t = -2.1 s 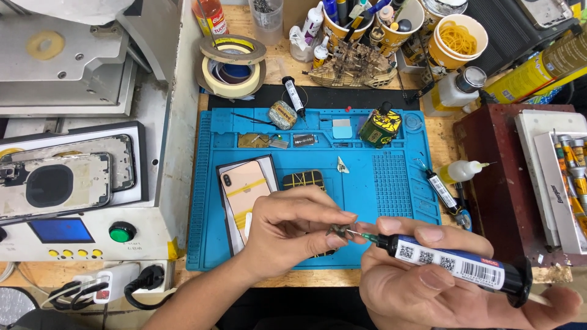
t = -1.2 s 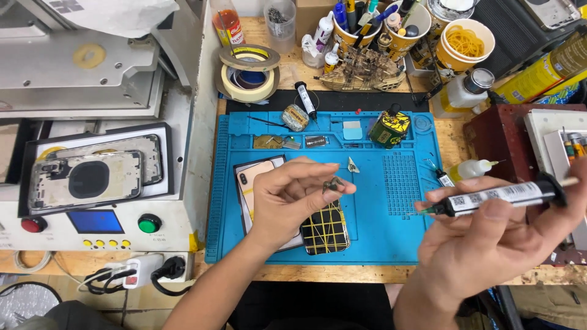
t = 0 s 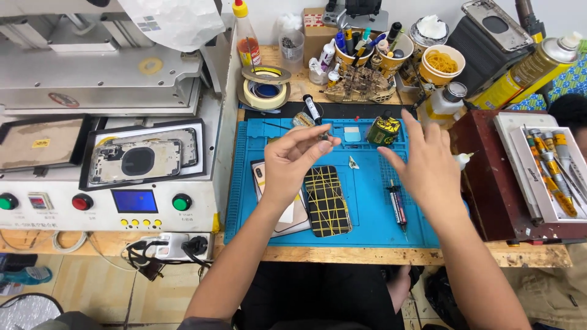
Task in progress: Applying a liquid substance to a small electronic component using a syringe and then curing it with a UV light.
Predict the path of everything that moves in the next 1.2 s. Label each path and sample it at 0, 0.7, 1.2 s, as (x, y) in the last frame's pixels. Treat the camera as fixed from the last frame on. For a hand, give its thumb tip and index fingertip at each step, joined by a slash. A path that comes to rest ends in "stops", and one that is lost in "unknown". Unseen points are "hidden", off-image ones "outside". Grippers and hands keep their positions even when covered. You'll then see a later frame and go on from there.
small dark electronic component: (327, 138) (322, 125) (324, 125)
boxy UV lamp wrapped in yellow tape with black knob: (383, 131) (383, 129) (366, 124)
left hand: (331, 143)/(329, 125) (326, 131)/(322, 113) (325, 132)/(323, 115)
right hand: (381, 148)/(407, 112) (376, 146)/(397, 117) (364, 135)/(383, 100)

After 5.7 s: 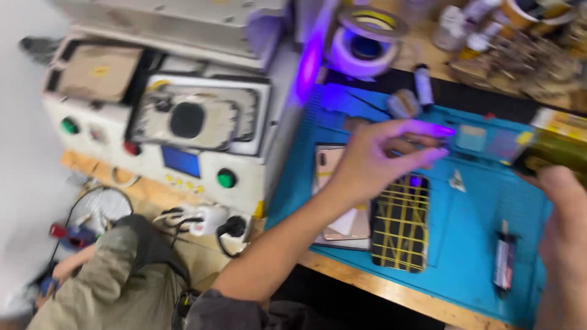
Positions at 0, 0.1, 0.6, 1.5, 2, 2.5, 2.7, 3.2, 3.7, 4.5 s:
small dark electronic component: (444, 143) (448, 156) (462, 160) (455, 162) (434, 173) (439, 201) (436, 200) hidden hidden (435, 206)
boxy UV lamp wrapped in yellow tape with black knob: (558, 148) (556, 162) (530, 180) (520, 181) (504, 196) (503, 213) (498, 217) (475, 212) (483, 219) (502, 233)
left hand: (441, 162)/(448, 140) (447, 165)/(452, 145) (462, 176)/(463, 153) (453, 176)/(457, 149) (426, 190)/(436, 162) (434, 209)/(440, 193) (431, 208)/(438, 190) (398, 214)/(402, 188) (402, 218)/(399, 206) (431, 219)/(436, 196)
right hand: (543, 171)/(585, 162) (535, 177)/outside (506, 206)/outside (494, 199)/(567, 156) (487, 224)/(569, 180) (489, 245)/(572, 199) (487, 248)/(566, 199) (436, 233)/(449, 176) (363, 213)/(364, 158) (477, 265)/(551, 203)

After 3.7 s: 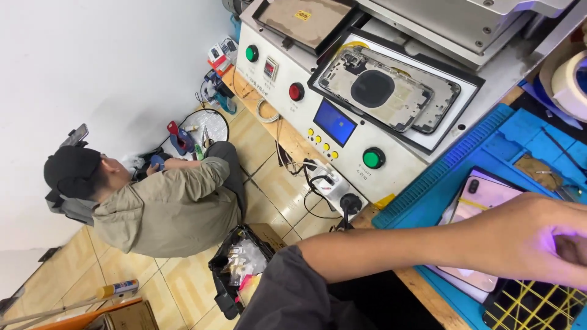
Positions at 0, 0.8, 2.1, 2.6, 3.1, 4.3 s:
right hand: (512, 251)/(545, 195) outside outside outside outside outside

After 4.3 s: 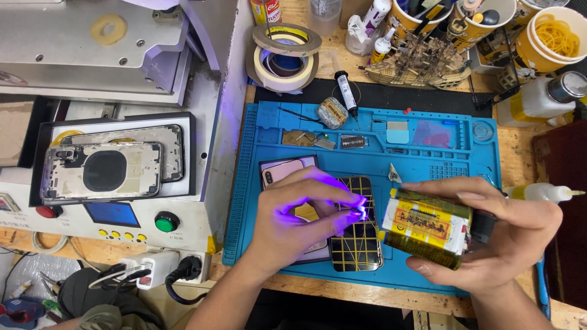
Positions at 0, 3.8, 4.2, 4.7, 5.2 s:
small dark electronic component: (359, 210) (344, 208) (354, 191) stops
boxy UV lamp wrapped in yellow tape with black knob: (428, 226) (429, 188) (425, 211) (427, 212) (423, 208)
left hand: (357, 216)/(355, 201) (328, 222)/(337, 196) (349, 203)/(348, 190) stops
right hand: (410, 262)/(462, 189) (415, 216)/(437, 179) (409, 240)/(477, 189) (410, 241)/(471, 185) (408, 242)/(468, 184)

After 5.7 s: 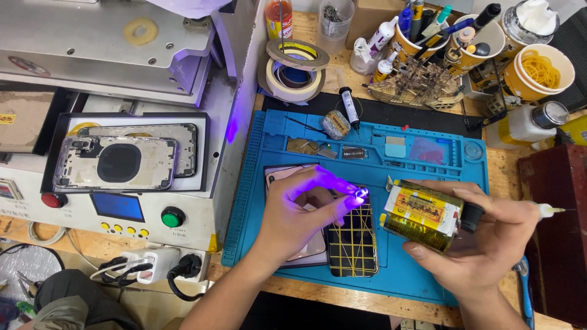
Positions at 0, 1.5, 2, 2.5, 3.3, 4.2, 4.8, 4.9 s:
left hand: (356, 205)/(352, 194) (354, 206)/(350, 198) (355, 208)/(352, 199) (351, 207)/(348, 195) (355, 210)/(362, 183) (356, 215)/(354, 193) (358, 214)/(361, 188) (360, 213)/(361, 186)

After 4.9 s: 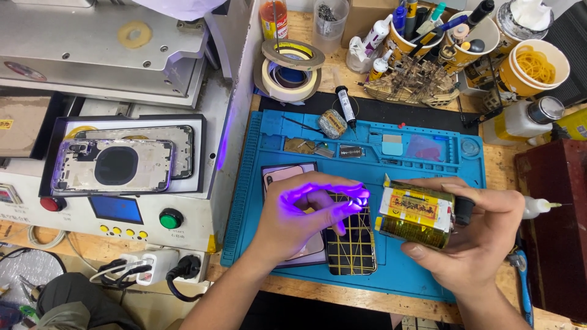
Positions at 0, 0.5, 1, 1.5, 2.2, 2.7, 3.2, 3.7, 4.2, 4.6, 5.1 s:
small dark electronic component: (358, 202) (356, 188) (363, 203) (416, 212) (415, 225) (419, 220) (410, 214) (406, 212) (407, 204) (408, 205) (404, 201)
boxy UV lamp wrapped in yellow tape with black knob: (418, 215) (443, 165) (446, 152) (453, 149) stops
left hand: (356, 212)/(357, 185) (353, 196)/(356, 179) (362, 212)/(360, 191) (413, 221)/(411, 196) (405, 232)/(402, 213) (417, 235)/(418, 205) (400, 226)/(402, 202) (394, 219)/(399, 195) (394, 216)/(399, 194) (395, 215)/(401, 196) (394, 209)/(389, 180)
right hand: (407, 248)/(459, 193) (440, 190)/(512, 142) (445, 164)/(479, 129) (482, 218)/(458, 191) (428, 233)/(423, 212) (432, 225)/(421, 209) (426, 228)/(420, 208) (431, 222)/(425, 205) (432, 220)/(428, 195) (435, 220)/(429, 194) (429, 206)/(420, 182)

